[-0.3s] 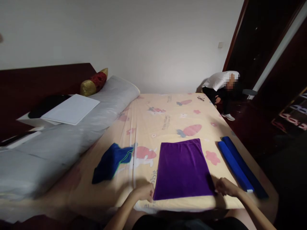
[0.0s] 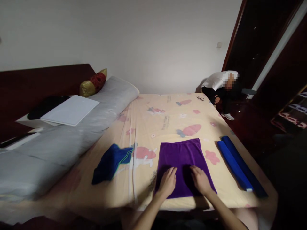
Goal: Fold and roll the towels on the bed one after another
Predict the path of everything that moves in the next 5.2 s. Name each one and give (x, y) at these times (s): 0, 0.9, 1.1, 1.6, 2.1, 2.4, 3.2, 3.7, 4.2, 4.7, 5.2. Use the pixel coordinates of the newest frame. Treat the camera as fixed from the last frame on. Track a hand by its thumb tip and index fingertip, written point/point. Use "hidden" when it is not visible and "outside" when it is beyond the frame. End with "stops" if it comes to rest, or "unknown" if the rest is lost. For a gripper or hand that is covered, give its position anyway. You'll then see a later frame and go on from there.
left hand: (173, 176)/(177, 169) (180, 176)/(181, 165) (166, 178)/(164, 167) (179, 168)/(181, 159) (173, 160)/(173, 151) (174, 150)/(174, 144) (176, 170)/(176, 160) (174, 186)/(177, 174) (161, 195)/(165, 183) (151, 200)/(160, 196) (151, 191)/(154, 189)
right hand: (194, 173)/(190, 167) (182, 176)/(180, 166) (198, 174)/(200, 164) (181, 168)/(178, 160) (189, 159)/(188, 151) (182, 151)/(181, 145) (189, 165)/(189, 156) (190, 185)/(188, 174) (211, 192)/(208, 181) (216, 193)/(210, 190) (212, 182)/(211, 178)

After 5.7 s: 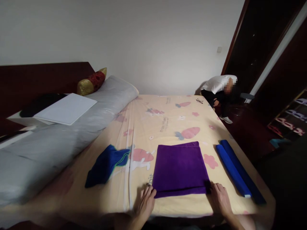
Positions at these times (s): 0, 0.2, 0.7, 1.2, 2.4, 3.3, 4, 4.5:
purple towel: (180, 170) (181, 170) (181, 169) (181, 170) (181, 170) (181, 177) (181, 175) (181, 174)
left hand: (150, 198)/(157, 193) (157, 195)/(157, 192) (158, 193)/(156, 190) (168, 202)/(178, 191) (149, 204)/(160, 195) (145, 206)/(152, 203) (170, 200)/(177, 190) (161, 200)/(162, 195)
right hand: (213, 189)/(209, 185) (213, 190)/(208, 189) (170, 220)/(165, 200) (195, 201)/(191, 187) (204, 207)/(196, 195) (217, 204)/(212, 202) (187, 197)/(181, 189) (207, 199)/(207, 198)

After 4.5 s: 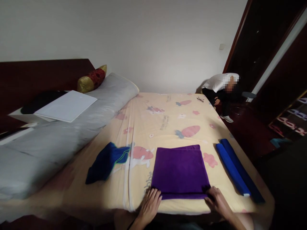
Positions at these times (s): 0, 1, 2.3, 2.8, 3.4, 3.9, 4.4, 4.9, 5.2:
left hand: (160, 198)/(161, 193) (163, 193)/(171, 179) (152, 202)/(161, 192) (154, 192)/(160, 189) (167, 187)/(170, 180) (178, 191)/(182, 180) (178, 192)/(182, 181) (163, 187)/(168, 176) (167, 195)/(173, 184)
right hand: (206, 197)/(206, 197) (199, 189)/(196, 178) (213, 203)/(206, 189) (207, 190)/(202, 189) (197, 185)/(194, 180) (185, 189)/(181, 181) (185, 190)/(181, 181) (201, 185)/(197, 176) (203, 196)/(194, 184)

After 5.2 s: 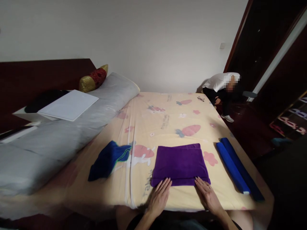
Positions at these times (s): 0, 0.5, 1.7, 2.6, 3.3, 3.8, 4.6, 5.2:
left hand: (168, 192)/(173, 182) (160, 184)/(166, 178) (178, 180)/(180, 170) (160, 176)/(160, 167) (160, 180)/(165, 172) (167, 182)/(171, 174) (177, 179)/(179, 170) (179, 178)/(182, 169)
right hand: (203, 194)/(194, 182) (204, 182)/(199, 178) (185, 179)/(183, 171) (199, 175)/(199, 167) (205, 183)/(199, 174) (193, 181)/(188, 175) (183, 177)/(182, 169) (181, 175)/(179, 168)

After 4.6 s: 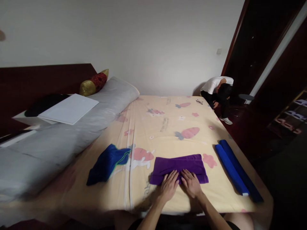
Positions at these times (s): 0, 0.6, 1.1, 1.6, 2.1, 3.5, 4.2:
left hand: (177, 181)/(179, 173) (179, 181)/(181, 172) (157, 178)/(156, 169) (160, 185)/(166, 175) (165, 181)/(169, 174) (157, 161)/(158, 160) (155, 174)/(156, 166)
right hand: (183, 179)/(181, 172) (181, 178)/(178, 171) (200, 177)/(199, 168) (202, 184)/(196, 175) (195, 179)/(191, 175) (186, 177)/(184, 170) (200, 174)/(200, 166)

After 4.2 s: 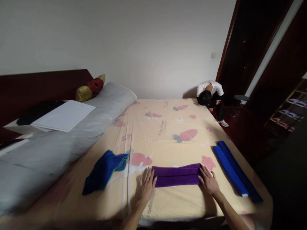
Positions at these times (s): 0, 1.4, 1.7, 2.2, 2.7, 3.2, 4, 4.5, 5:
purple towel: (177, 176) (177, 177) (177, 176) (176, 175) (183, 168) (189, 185) (236, 151) (233, 161) (233, 161)
left hand: (153, 179)/(155, 171) (177, 184)/(178, 171) (169, 183)/(169, 171) (155, 181)/(159, 173) (163, 182)/(164, 175) (187, 204)/(187, 190) (185, 205)/(185, 190) (183, 202)/(186, 190) (183, 202)/(186, 190)
right hand: (200, 177)/(199, 168) (182, 183)/(178, 171) (188, 180)/(186, 169) (196, 176)/(192, 168) (196, 167)/(196, 158) (186, 185)/(192, 176) (242, 132)/(249, 128) (256, 181)/(250, 175) (249, 183)/(250, 178)

